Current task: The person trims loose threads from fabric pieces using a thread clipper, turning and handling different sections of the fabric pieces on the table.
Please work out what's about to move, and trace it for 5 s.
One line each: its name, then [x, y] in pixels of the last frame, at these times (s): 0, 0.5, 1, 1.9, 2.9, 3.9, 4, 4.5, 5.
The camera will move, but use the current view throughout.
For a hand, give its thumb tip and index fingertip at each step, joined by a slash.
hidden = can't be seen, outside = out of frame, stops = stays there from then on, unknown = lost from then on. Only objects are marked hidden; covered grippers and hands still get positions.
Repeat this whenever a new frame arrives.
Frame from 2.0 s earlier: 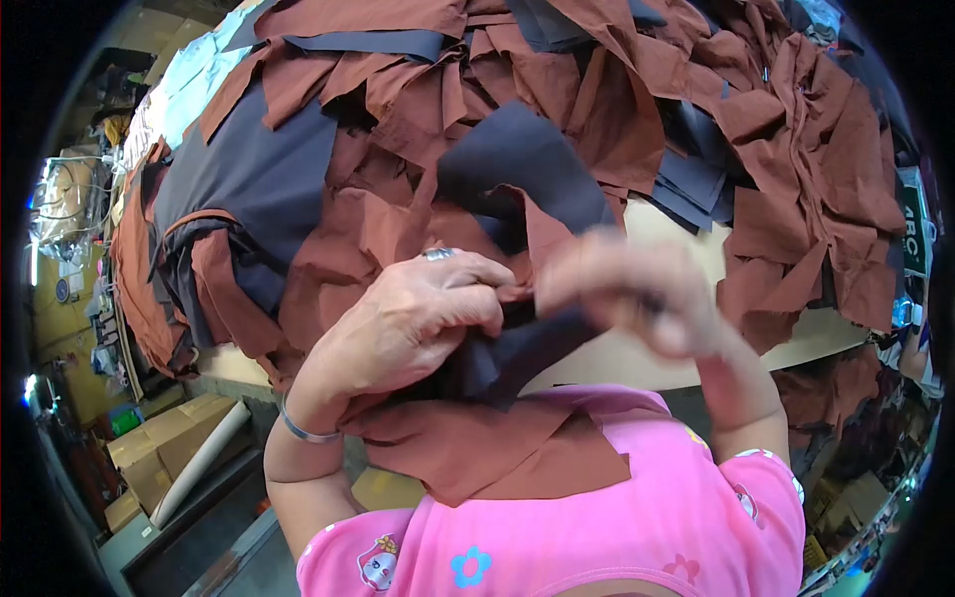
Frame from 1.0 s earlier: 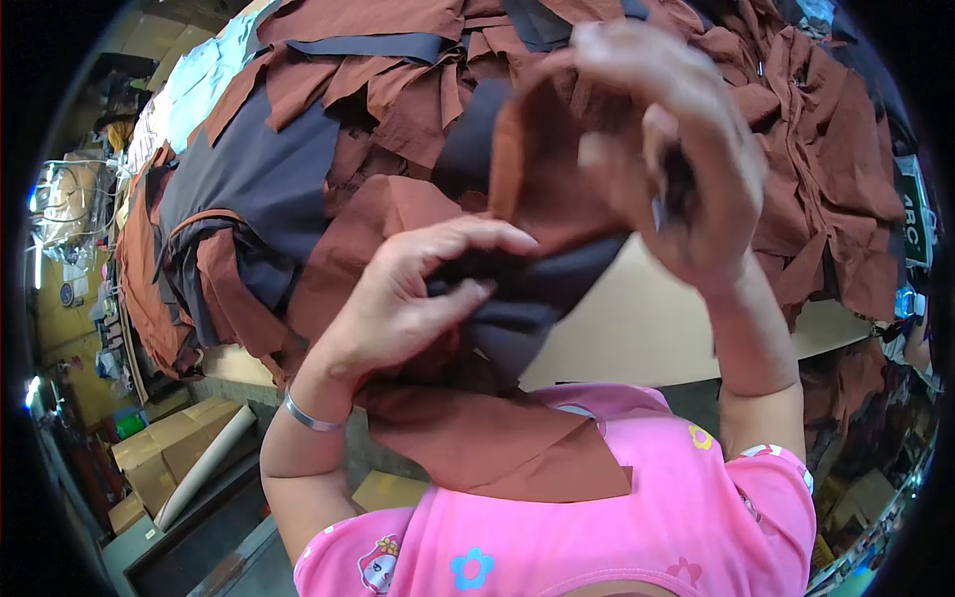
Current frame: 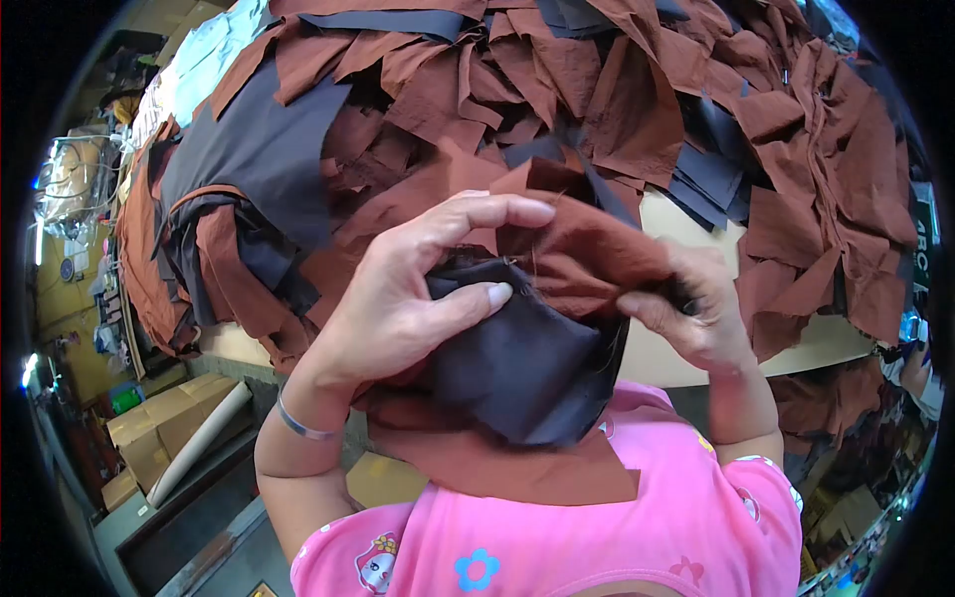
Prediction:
black thread clipper: [680, 298] [636, 222] [624, 310] [600, 359] [588, 291] [586, 289] [583, 292] [589, 312] [589, 319]
left hand: [502, 303]/[533, 223] [556, 336]/[556, 299] [538, 324]/[535, 281] [545, 306]/[553, 277] [557, 320]/[571, 264] [560, 323]/[574, 247] [560, 323]/[575, 248] [564, 333]/[583, 254] [565, 337]/[589, 259]
right hand: [617, 318]/[615, 280] [607, 242]/[576, 194] [613, 302]/[601, 282] [588, 338]/[565, 307] [607, 305]/[603, 269] [605, 302]/[598, 267] [606, 303]/[595, 268] [593, 330]/[586, 294] [594, 335]/[589, 302]

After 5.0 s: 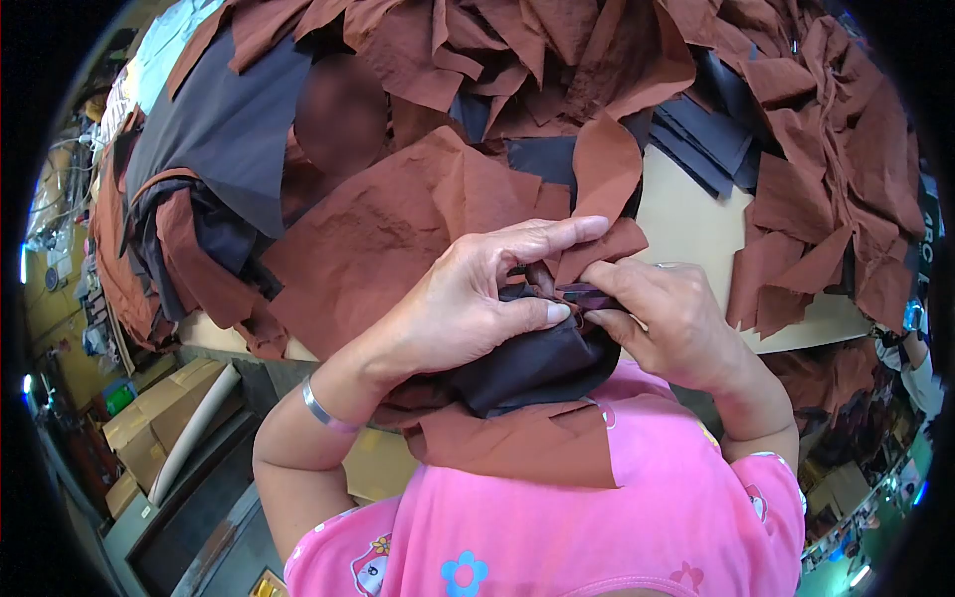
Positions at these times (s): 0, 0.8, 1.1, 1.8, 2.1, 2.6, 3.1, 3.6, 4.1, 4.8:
black thread clipper: [591, 297] [600, 236] [606, 240] [630, 230] [634, 231] [617, 236] [612, 230] [593, 234] [589, 224] [626, 213]
rust-brown and charcoal sewn fabric piece: [480, 293] [476, 281] [466, 289] [465, 273] [468, 281] [470, 279] [467, 281] [464, 279] [472, 277] [464, 281]
left hand: [565, 321]/[592, 226] [539, 279]/[524, 235] [522, 234]/[486, 236] [512, 244]/[509, 221] [513, 244]/[510, 233] [513, 239]/[509, 233] [523, 243]/[518, 232] [514, 242]/[506, 229] [523, 265]/[507, 242] [522, 317]/[526, 302]
right hand: [597, 316]/[592, 278] [567, 257]/[570, 203] [550, 241]/[562, 216] [562, 242]/[574, 223] [567, 246]/[582, 230] [553, 252]/[566, 217] [548, 248]/[559, 199] [539, 253]/[554, 189] [547, 235]/[553, 177] [578, 205]/[577, 179]

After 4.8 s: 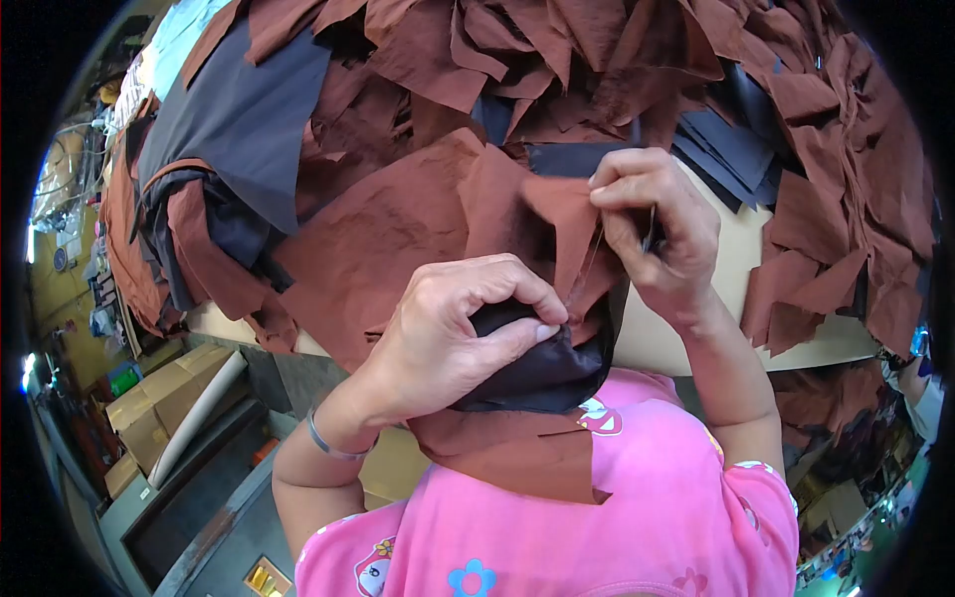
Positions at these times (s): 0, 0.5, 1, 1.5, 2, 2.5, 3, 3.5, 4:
black thread clipper: [651, 231] [600, 375] [596, 279] [587, 279] [588, 278] [581, 282] [578, 287] stops
left hand: [540, 332]/[546, 317] [537, 301]/[556, 257] [552, 300]/[567, 252] [559, 305]/[580, 248] [559, 304]/[581, 244] [560, 308]/[586, 245] [562, 312]/[594, 254] stops
right hand: [602, 219]/[604, 194] [589, 344]/[567, 321] [606, 297]/[603, 256] [611, 299]/[598, 254] [612, 300]/[600, 252] [602, 302]/[593, 253] [611, 308]/[599, 260] [618, 308]/[601, 268] [622, 309]/[599, 266]

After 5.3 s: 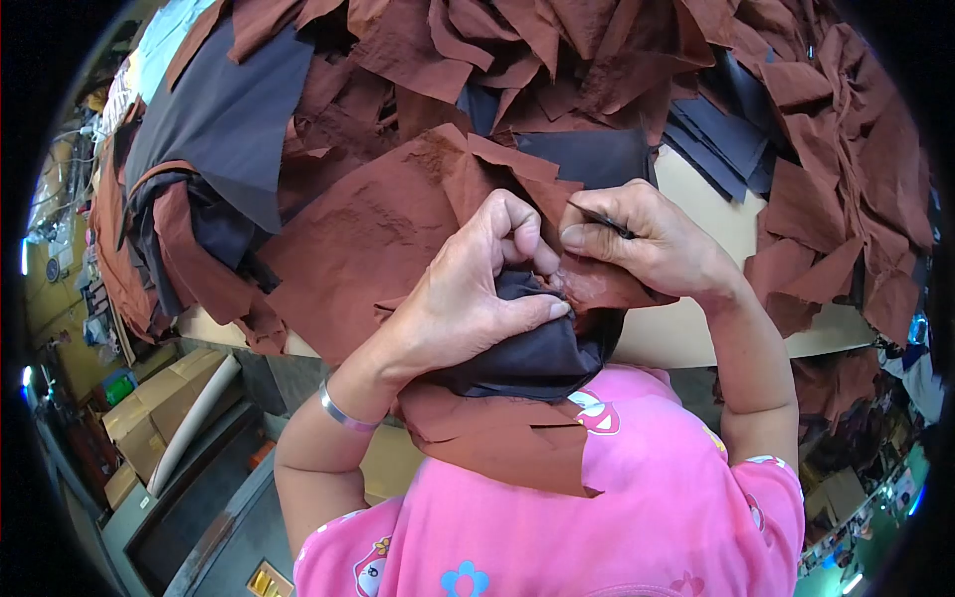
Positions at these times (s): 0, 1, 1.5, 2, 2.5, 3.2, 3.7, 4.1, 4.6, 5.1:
black thread clipper: [609, 224] [536, 410] [727, 339] [703, 293] [672, 281] [856, 486] [831, 272] [727, 276] [757, 320] hidden
rust-brown and charcoal sewn fabric piece: [477, 290] [413, 139] [460, 170] [544, 115] [566, 153] [758, 383] [666, 294] [631, 283] [626, 262] [623, 261]
right hand: [567, 238]/[573, 243] [543, 340]/[501, 323] [661, 305]/[651, 295] [640, 241]/[638, 207] [634, 283]/[652, 190] [821, 514]/[865, 409] [797, 274]/[804, 226] [700, 285]/[698, 278] [702, 296]/[718, 272] [676, 369]/[673, 359]

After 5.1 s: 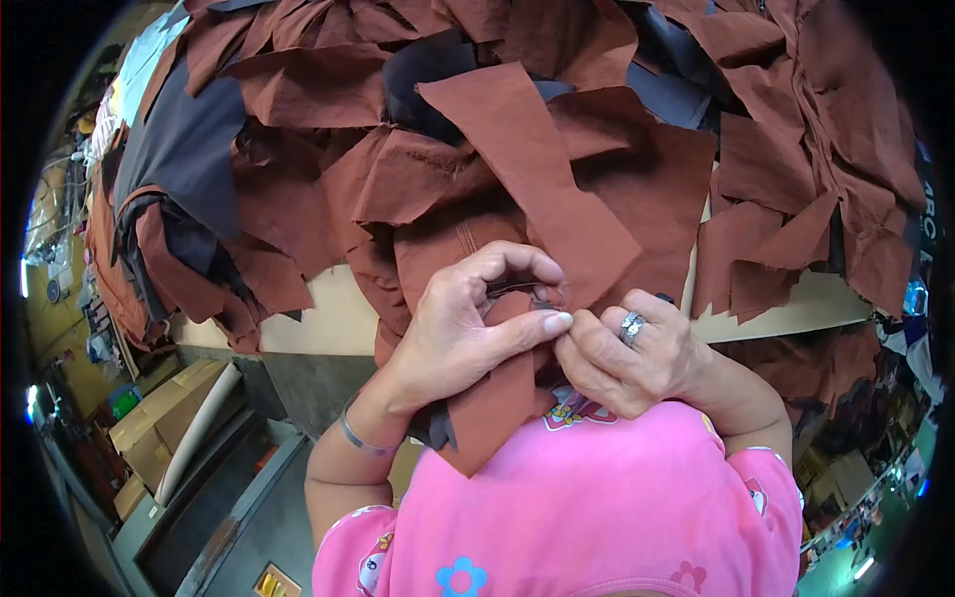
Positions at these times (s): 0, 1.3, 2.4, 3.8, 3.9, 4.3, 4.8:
black thread clipper: hidden [574, 297] [566, 301] [573, 232] [577, 226] [687, 190] [816, 229]
rust-brown and charcoal sewn fabric piece: [500, 231] [486, 227] [490, 230] [497, 243] [498, 242] [550, 261] [412, 100]
left hand: [548, 324]/[556, 277] [552, 329]/[569, 250] [564, 328]/[575, 247] [561, 344]/[520, 299] [562, 345]/[536, 296] [500, 368]/[528, 355] [242, 190]/[222, 161]
right hand: [581, 345]/[571, 333] [603, 305]/[584, 256] [601, 303]/[588, 277] [547, 260]/[532, 227] [542, 255]/[529, 221] [638, 174]/[623, 138] [780, 201]/[781, 183]

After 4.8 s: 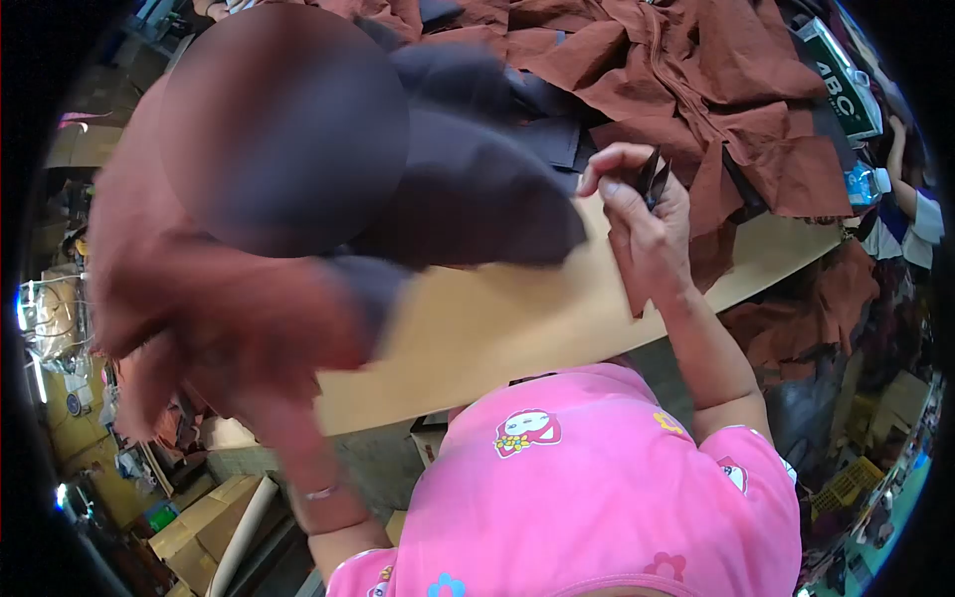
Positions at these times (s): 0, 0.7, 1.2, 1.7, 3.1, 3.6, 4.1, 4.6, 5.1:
black thread clipper: [652, 182] [529, 322] [545, 285] [511, 387] [524, 287] [510, 317] [525, 306] [527, 300] [535, 234]
rust-brown and charcoal sewn fabric piece: [328, 224] [440, 171] [426, 176] [431, 190] [437, 188] [445, 189] [441, 190] [444, 197] [440, 218]
left hand: [244, 296]/[229, 279] [466, 265]/[469, 226] [466, 265]/[474, 215] [486, 274]/[481, 209] [474, 276]/[461, 269] [472, 278]/[477, 255] [465, 283]/[472, 274] [471, 309]/[485, 291] [486, 322]/[492, 279]
right hand: [605, 180]/[597, 166] [532, 301]/[530, 281] [520, 285]/[524, 257] [522, 360]/[495, 336] [500, 303]/[512, 247] [498, 320]/[501, 273] [518, 298]/[500, 273] [531, 290]/[506, 265] [512, 246]/[511, 210]

